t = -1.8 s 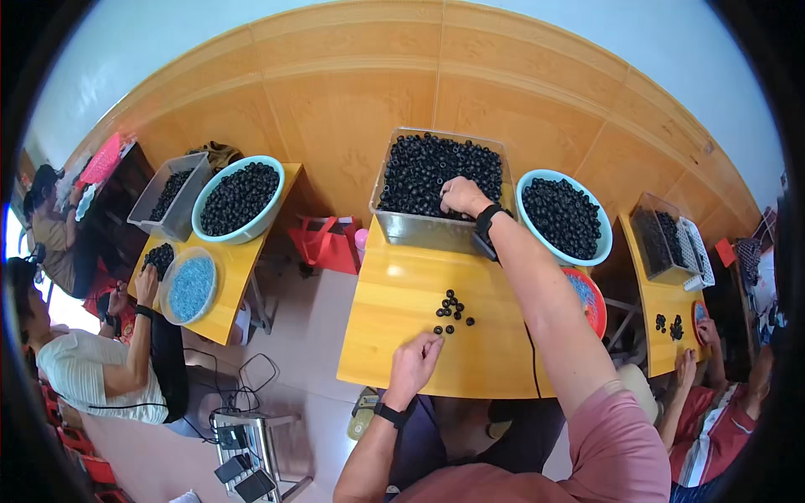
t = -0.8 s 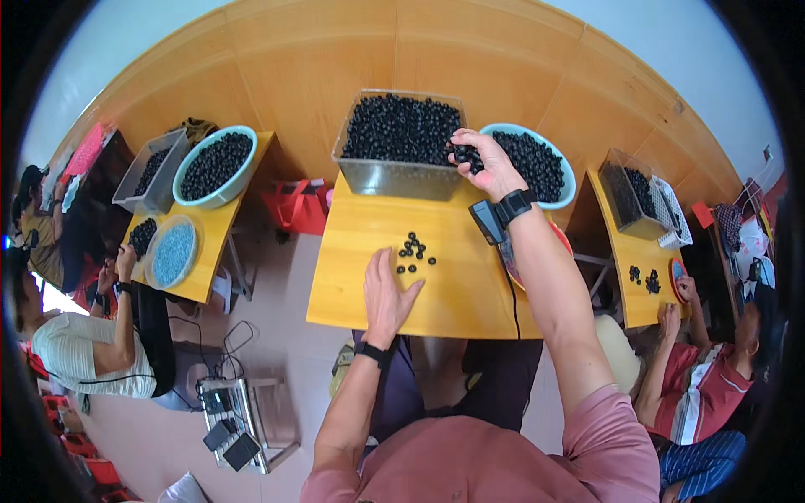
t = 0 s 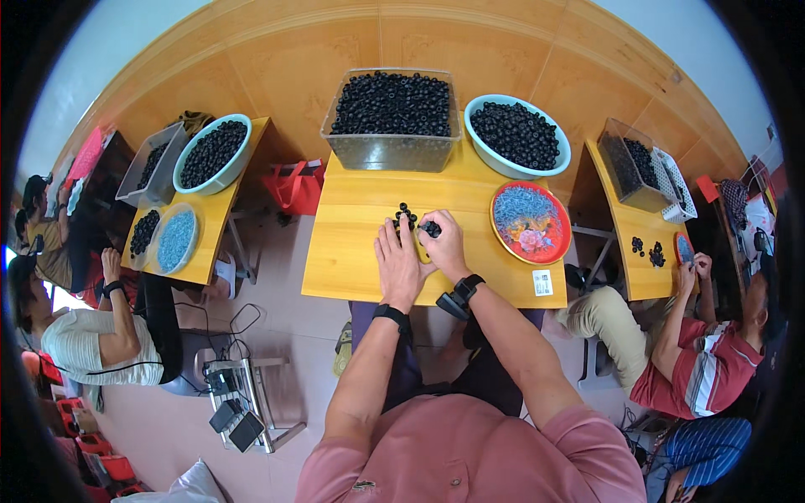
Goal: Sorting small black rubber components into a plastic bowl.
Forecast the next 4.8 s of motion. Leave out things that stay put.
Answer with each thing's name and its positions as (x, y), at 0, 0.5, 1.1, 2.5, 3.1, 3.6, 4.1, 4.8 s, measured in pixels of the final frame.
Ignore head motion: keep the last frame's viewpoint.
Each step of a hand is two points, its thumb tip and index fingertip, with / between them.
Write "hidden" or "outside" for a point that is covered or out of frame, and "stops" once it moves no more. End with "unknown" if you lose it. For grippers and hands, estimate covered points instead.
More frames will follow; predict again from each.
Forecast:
small black rubber ring: hidden hidden hidden hidden hidden hidden (385, 249) (429, 264)
left hand: (434, 260)/(400, 217) (430, 260)/(401, 218) (424, 257)/(401, 217) (404, 273)/(379, 238) (399, 271)/(388, 265) (398, 258)/(391, 250) (395, 248)/(385, 244) (431, 270)/(431, 260)
right hand: (422, 231)/(425, 224) (418, 235)/(421, 229) (413, 240)/(416, 235) (456, 237)/(456, 231) (446, 240)/(445, 237) stops

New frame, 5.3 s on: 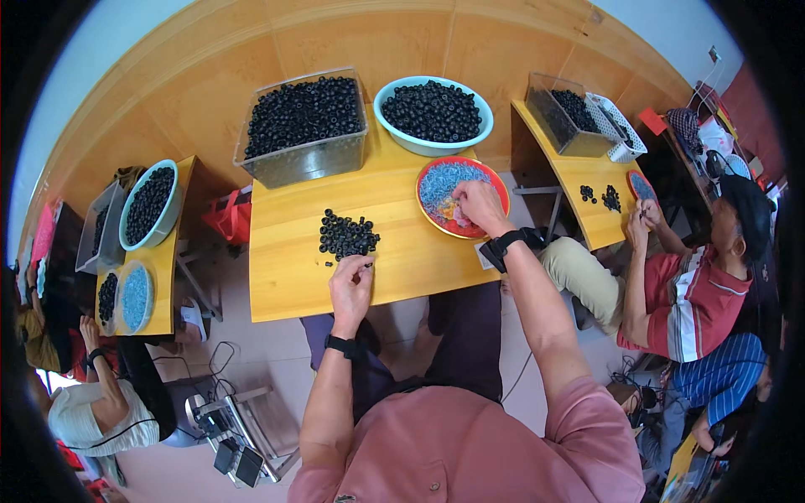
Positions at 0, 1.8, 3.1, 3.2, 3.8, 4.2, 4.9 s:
right hand: (463, 199)/(457, 195) (385, 265)/(383, 259) stops

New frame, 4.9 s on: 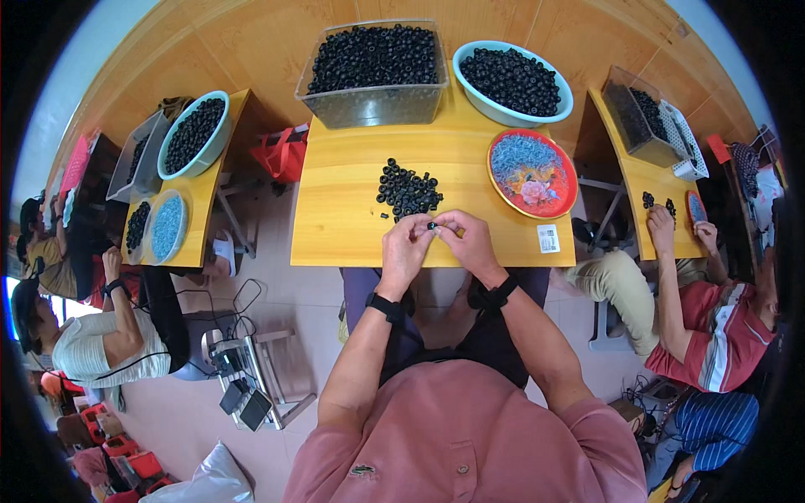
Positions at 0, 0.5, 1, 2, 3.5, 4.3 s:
right hand: (439, 228)/(439, 221) (451, 197)/(445, 190) (460, 213)/(457, 208) (454, 224)/(450, 218) (451, 224)/(446, 222) (444, 224)/(440, 220)

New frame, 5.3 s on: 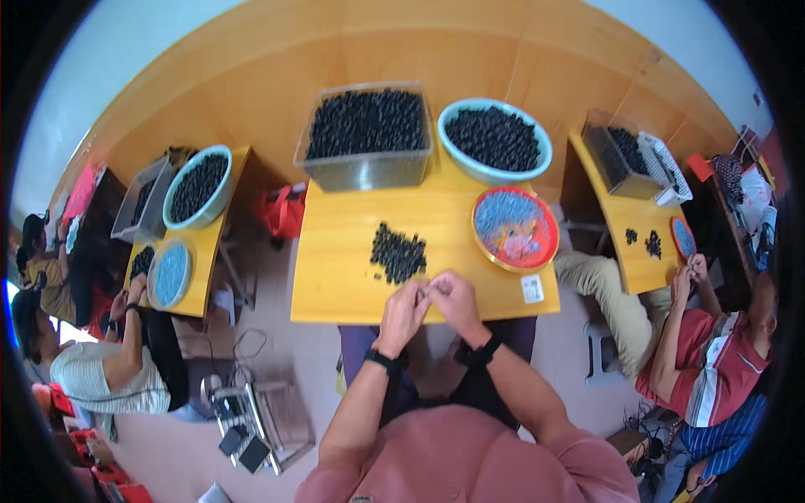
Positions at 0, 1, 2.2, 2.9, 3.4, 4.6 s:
left hand: (429, 296)/(425, 286) (426, 297)/(418, 303) (416, 283)/(413, 277) (420, 293)/(415, 285) stops
right hand: (427, 287)/(431, 288) (493, 188)/(499, 171) (425, 283)/(423, 277) (447, 280)/(443, 272) (509, 239)/(501, 232) (504, 241)/(500, 238)

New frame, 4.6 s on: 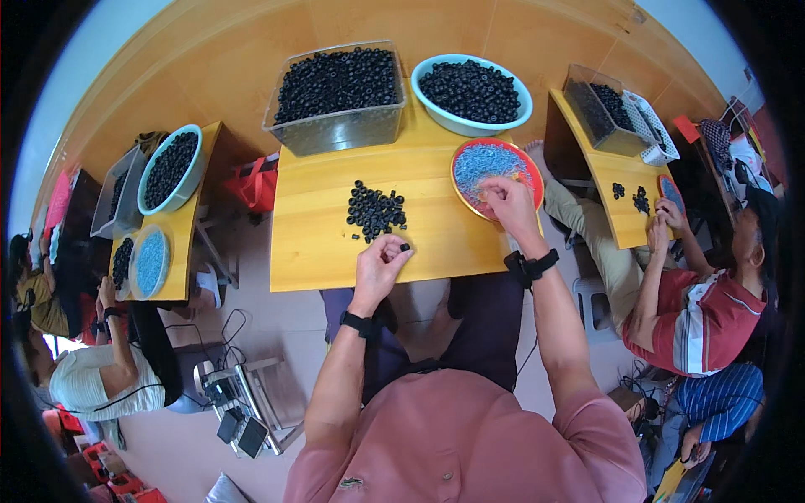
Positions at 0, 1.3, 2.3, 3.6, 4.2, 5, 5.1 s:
tiny blue plastic insert: (481, 187) (405, 240) stops
right hand: (488, 193)/(484, 190) (411, 247)/(414, 240) (415, 247)/(417, 243) (416, 248)/(415, 242) (417, 234)/(415, 227) (416, 240)/(414, 234) (418, 241)/(416, 235)

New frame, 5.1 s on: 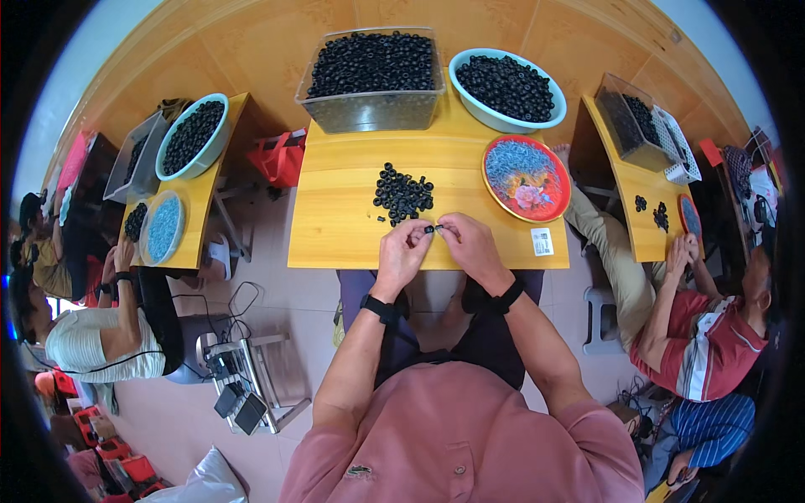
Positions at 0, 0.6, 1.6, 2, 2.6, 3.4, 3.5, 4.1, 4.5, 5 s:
left hand: (430, 234)/(428, 225) (432, 236)/(429, 229) (429, 232)/(426, 232) (436, 239)/(429, 228) (433, 245)/(430, 230) (432, 245)/(427, 235) (436, 247)/(429, 233) (442, 249)/(426, 258) (436, 246)/(425, 255) (432, 234)/(424, 229)
right hand: (443, 229)/(442, 223) (443, 229)/(441, 225) (439, 228)/(433, 225) (443, 228)/(441, 225) (433, 238)/(436, 238) (429, 238)/(432, 236) (435, 234)/(437, 230) (463, 181)/(460, 175) (428, 218)/(426, 215) (437, 231)/(433, 225)

